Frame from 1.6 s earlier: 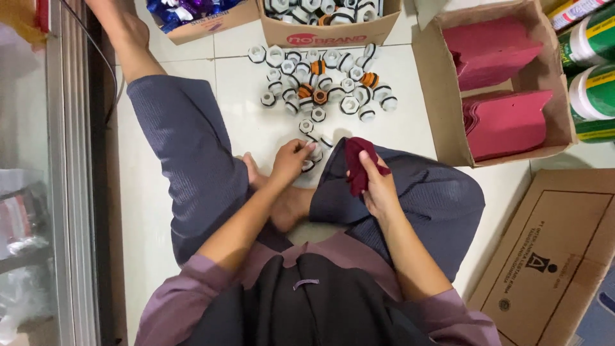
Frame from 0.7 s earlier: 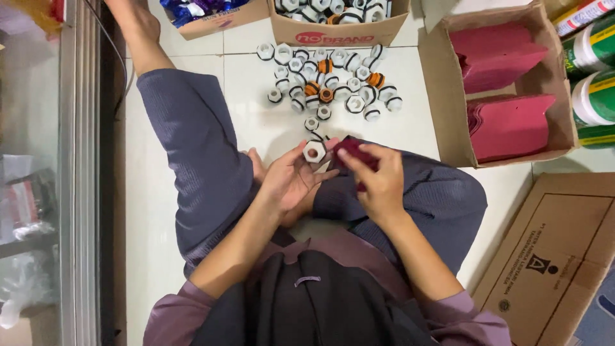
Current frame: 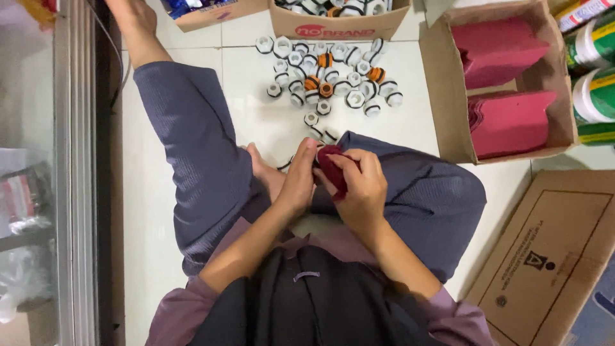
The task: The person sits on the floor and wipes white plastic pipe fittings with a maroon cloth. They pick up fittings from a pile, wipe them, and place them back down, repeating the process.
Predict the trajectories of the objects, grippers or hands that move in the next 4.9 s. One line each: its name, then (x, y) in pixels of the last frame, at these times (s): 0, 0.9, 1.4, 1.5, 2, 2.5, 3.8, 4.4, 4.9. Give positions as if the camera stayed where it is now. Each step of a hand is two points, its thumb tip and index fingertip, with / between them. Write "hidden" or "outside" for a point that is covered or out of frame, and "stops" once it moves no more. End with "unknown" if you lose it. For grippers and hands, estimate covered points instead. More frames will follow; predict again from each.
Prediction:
maroon cloth: (332, 167) (367, 154) (374, 148) (372, 150) (365, 148) (343, 142) (337, 169) (342, 142) (346, 165)
white pipe fitting with black ring: (284, 165) (284, 165) (284, 165) (291, 161) (326, 137) (316, 135) (324, 156) (313, 160) (285, 135)
left hand: (316, 151)/(322, 150) (285, 42)/(297, 77) (300, 153)/(290, 149) (290, 172)/(284, 170) (317, 128)/(326, 137) (305, 126)/(318, 130) (316, 142)/(334, 151) (306, 135)/(326, 149) (273, 121)/(291, 135)
right hand: (319, 165)/(332, 156) (362, 153)/(363, 145) (366, 154)/(370, 142) (364, 155)/(370, 145) (366, 134)/(366, 130) (350, 155)/(343, 134) (328, 171)/(330, 160) (346, 153)/(337, 136) (348, 160)/(346, 156)

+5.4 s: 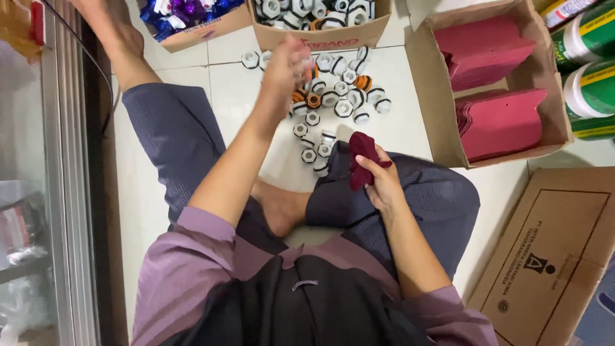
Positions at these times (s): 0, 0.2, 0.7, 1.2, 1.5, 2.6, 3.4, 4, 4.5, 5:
maroon cloth: (362, 158) (361, 159) (360, 160) (312, 157) (333, 152) (279, 178) (293, 161) (364, 138) (368, 138) (310, 145)
white pipe fitting with black ring: (300, 130) (295, 132) (283, 138) (292, 146) (301, 154) (266, 169) (289, 173) hidden hidden hidden
white pipe fitting with black ring: (329, 137) (329, 137) (329, 137) (329, 137) (329, 137) (329, 137) (329, 137) (329, 137) (328, 137) (314, 146)
left hand: (290, 38)/(303, 42) (314, 129)/(314, 120) (306, 151)/(299, 145) (300, 135)/(324, 137) (289, 139)/(319, 138) (268, 153)/(281, 155) (272, 138)/(294, 148) (274, 7)/(281, 15) (327, 143)/(324, 135) (305, 133)/(318, 134)
right hand: (358, 157)/(362, 140) (353, 157)/(359, 142) (352, 159)/(358, 144) (320, 174)/(299, 156) (333, 165)/(328, 141) (282, 188)/(268, 171) (293, 171)/(280, 150) (358, 143)/(360, 128) (357, 144)/(367, 136) (313, 161)/(296, 146)

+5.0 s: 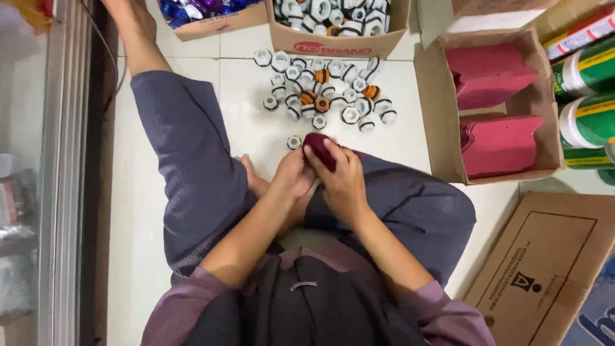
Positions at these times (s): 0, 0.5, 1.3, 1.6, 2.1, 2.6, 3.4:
maroon cloth: (320, 150) (317, 154) (309, 194) (297, 174) (303, 173) (317, 153) (384, 140)
white pipe fitting with black ring: (322, 151) (306, 161) (292, 163) (295, 167) (298, 173) (301, 178) hidden
left hand: (313, 137)/(325, 140) (297, 151)/(308, 154) (283, 142)/(302, 156) (295, 152)/(309, 168) (291, 150)/(305, 166) (298, 159)/(308, 175) (304, 59)/(296, 67)
right hand: (321, 166)/(306, 149) (323, 169)/(310, 151) (290, 201)/(299, 190) (291, 192)/(289, 176) (288, 198)/(288, 186) (329, 168)/(313, 156) (379, 142)/(387, 128)

